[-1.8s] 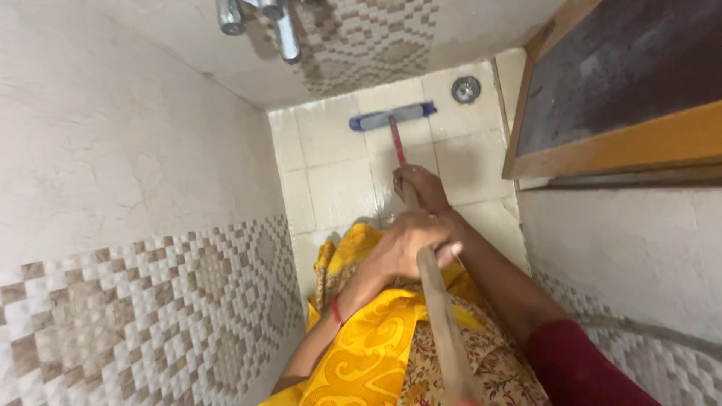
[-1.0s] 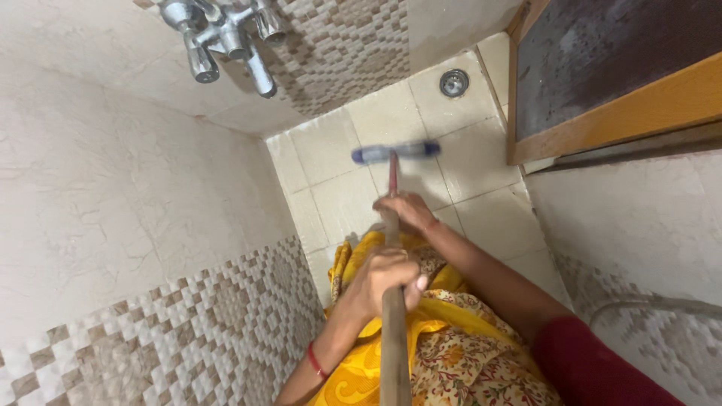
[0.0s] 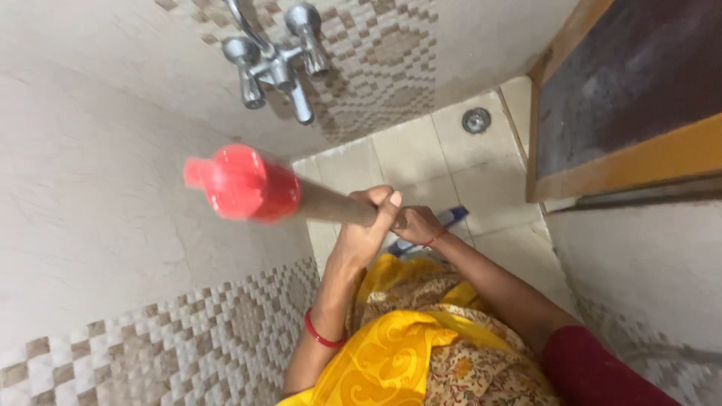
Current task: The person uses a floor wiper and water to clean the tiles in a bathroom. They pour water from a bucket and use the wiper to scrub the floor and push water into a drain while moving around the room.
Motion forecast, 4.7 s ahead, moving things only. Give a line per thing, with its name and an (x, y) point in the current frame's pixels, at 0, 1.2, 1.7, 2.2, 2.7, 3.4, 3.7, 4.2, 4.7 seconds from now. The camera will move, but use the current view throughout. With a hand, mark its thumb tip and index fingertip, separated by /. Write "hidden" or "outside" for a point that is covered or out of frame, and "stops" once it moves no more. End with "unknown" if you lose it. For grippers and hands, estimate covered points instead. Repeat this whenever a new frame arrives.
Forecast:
floor wiper with wooden handle and blue head: (378, 214) (374, 123) (378, 100) (378, 130) (403, 79) (406, 129) (444, 110) (458, 166) (436, 140)
left hand: (399, 195)/(389, 217) (364, 28)/(362, 53) (378, 14)/(374, 45) (358, 18)/(361, 47) (418, 51)/(406, 76) (403, 22)/(401, 54) (452, 84)/(439, 95) (479, 55)/(471, 97) (507, 102)/(491, 132)
right hand: (384, 223)/(391, 220) (376, 146)/(383, 141) (369, 111)/(375, 105) (380, 155)/(384, 154) (376, 117)/(383, 111) (402, 146)/(407, 149) (402, 124)/(407, 124) (444, 191)/(447, 189) (427, 174)/(428, 167)

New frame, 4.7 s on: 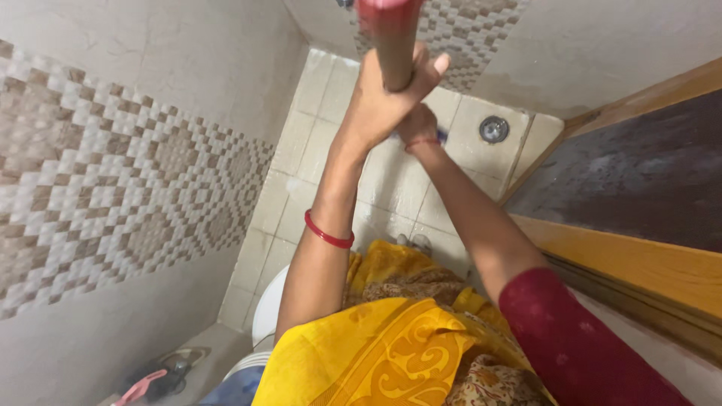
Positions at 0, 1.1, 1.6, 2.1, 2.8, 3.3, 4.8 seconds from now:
floor wiper with wooden handle and blue head: (397, 79) (352, 154) (363, 178) (434, 215) (548, 325) (542, 261) (500, 297)
left hand: (443, 67)/(417, 88) (323, 155)/(317, 176) (330, 187)/(323, 206) (454, 251)/(432, 254) outside (573, 362)/(570, 356) (519, 383)/(501, 376)
right hand: (384, 115)/(392, 111) (364, 151)/(362, 149) (371, 172)/(369, 172) (430, 200)/(430, 196) (532, 294)/(520, 293) (530, 231)/(527, 228) (495, 260)/(493, 257)

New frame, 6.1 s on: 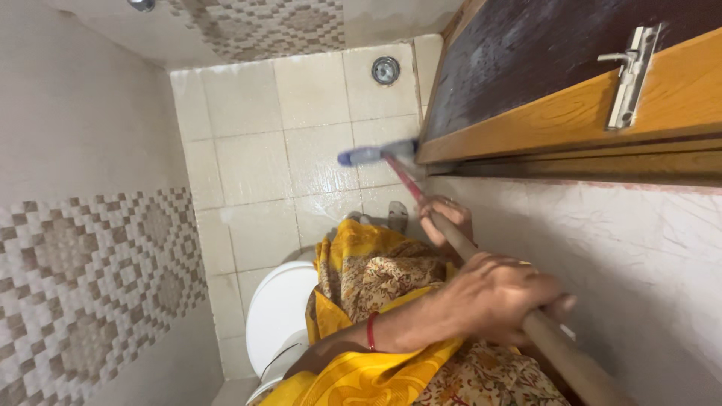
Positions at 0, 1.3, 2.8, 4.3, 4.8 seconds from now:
floor wiper with wooden handle and blue head: (449, 231) (458, 261) (419, 268) (390, 183) (397, 162)
left hand: (556, 310)/(558, 301) (567, 358)/(585, 343) (514, 354)/(483, 354) (436, 235)/(411, 245) (448, 201)/(436, 204)
right hand: (424, 212)/(421, 210) (426, 231)/(426, 236) (391, 236)/(385, 220) (369, 161)/(378, 166) (382, 134)/(378, 128)

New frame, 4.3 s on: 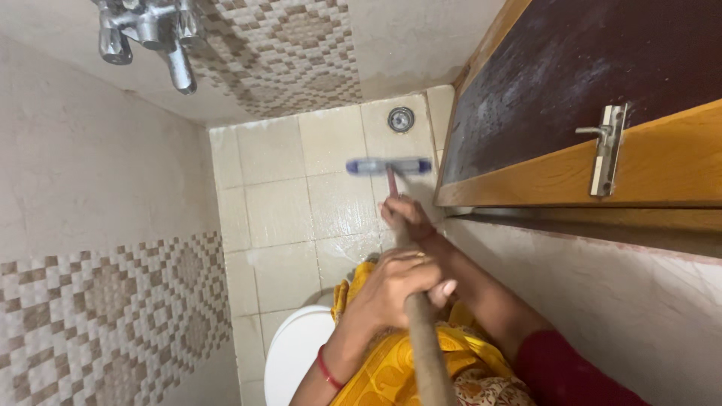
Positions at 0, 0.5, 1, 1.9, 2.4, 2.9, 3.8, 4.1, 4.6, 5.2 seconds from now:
floor wiper with wooden handle and blue head: (402, 231) (407, 211) (413, 227) (420, 166) (440, 189) (475, 213) (431, 189) (430, 213) (412, 230) (419, 238)
left hand: (444, 283)/(420, 293) (453, 248)/(442, 251) (441, 210)/(418, 219) (439, 157)/(433, 160) (462, 179)/(446, 185) (485, 200)/(478, 201) (488, 222)/(474, 228) (484, 243)/(475, 251) (457, 274)/(446, 283) (475, 290)/(468, 293)
right hand: (384, 210)/(392, 214) (395, 185)/(391, 179) (397, 226)/(396, 223) (403, 192)/(390, 184) (412, 156)/(399, 150) (409, 173)/(403, 172) (411, 175)/(413, 174) (408, 189)/(407, 184) (396, 212)/(394, 206) (403, 220)/(401, 216)

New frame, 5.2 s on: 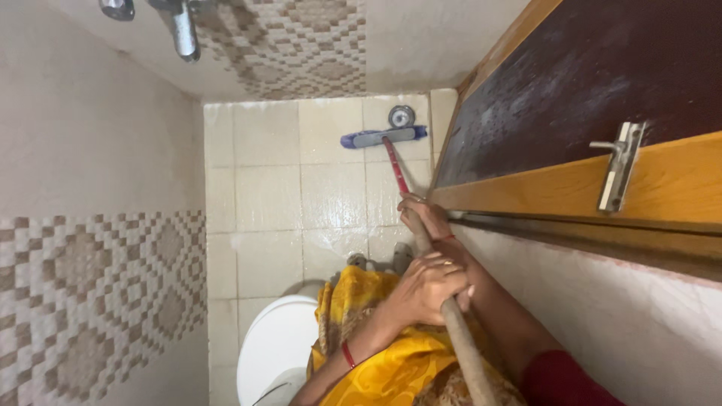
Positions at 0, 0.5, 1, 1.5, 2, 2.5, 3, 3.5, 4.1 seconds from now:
floor wiper with wooden handle and blue head: (419, 231) (432, 215) (422, 192) (400, 200) (372, 218) (375, 213) (336, 253) (354, 232) (324, 247)
left hand: (470, 287)/(462, 290) (483, 270)/(481, 270) (473, 225)/(453, 234) (434, 226)/(416, 239) (384, 235)/(369, 252) (383, 243)/(374, 257) (329, 280)/(321, 292) (355, 275)/(345, 291) (296, 306)/(289, 317)
right hand: (402, 211)/(401, 208) (413, 200)/(413, 195) (406, 182)/(406, 172) (382, 201)/(386, 196) (361, 200)/(372, 208) (363, 199)/(369, 195) (329, 237)/(341, 243) (353, 209)/(355, 208) (344, 230)/(330, 223)

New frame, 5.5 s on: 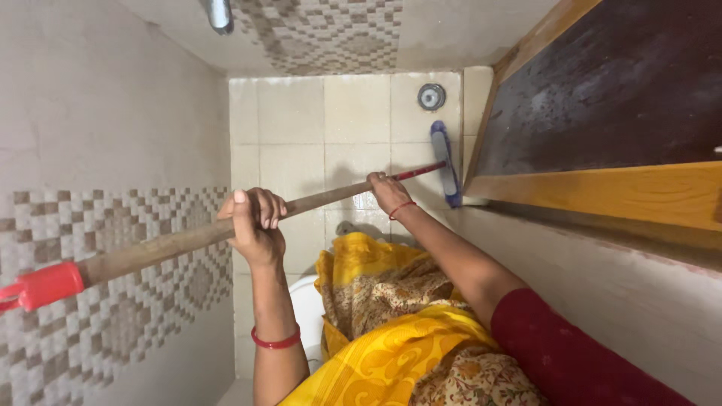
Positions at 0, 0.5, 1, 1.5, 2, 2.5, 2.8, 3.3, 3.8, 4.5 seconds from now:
floor wiper with wooden handle and blue head: (344, 193) (245, 196) (275, 193) (296, 154) (256, 176) (398, 186) (421, 248) (475, 213) (502, 245) (535, 229)
left hand: (237, 192)/(254, 218) outside/(36, 231) (38, 215)/(71, 234) (94, 122)/(131, 154) (114, 212)/(134, 235) (409, 294)/(385, 296) outside/(424, 389) (546, 330)/(507, 324) (589, 336)/(556, 329) (628, 303)/(597, 300)
right hand: (373, 187)/(371, 181) (277, 198)/(272, 195) (304, 202)/(296, 190) (328, 154)/(324, 146) (270, 179)/(276, 170) (399, 165)/(397, 165) (417, 220)/(414, 217) (453, 179)/(452, 169) (477, 199)/(466, 195) (505, 210)/(506, 197)

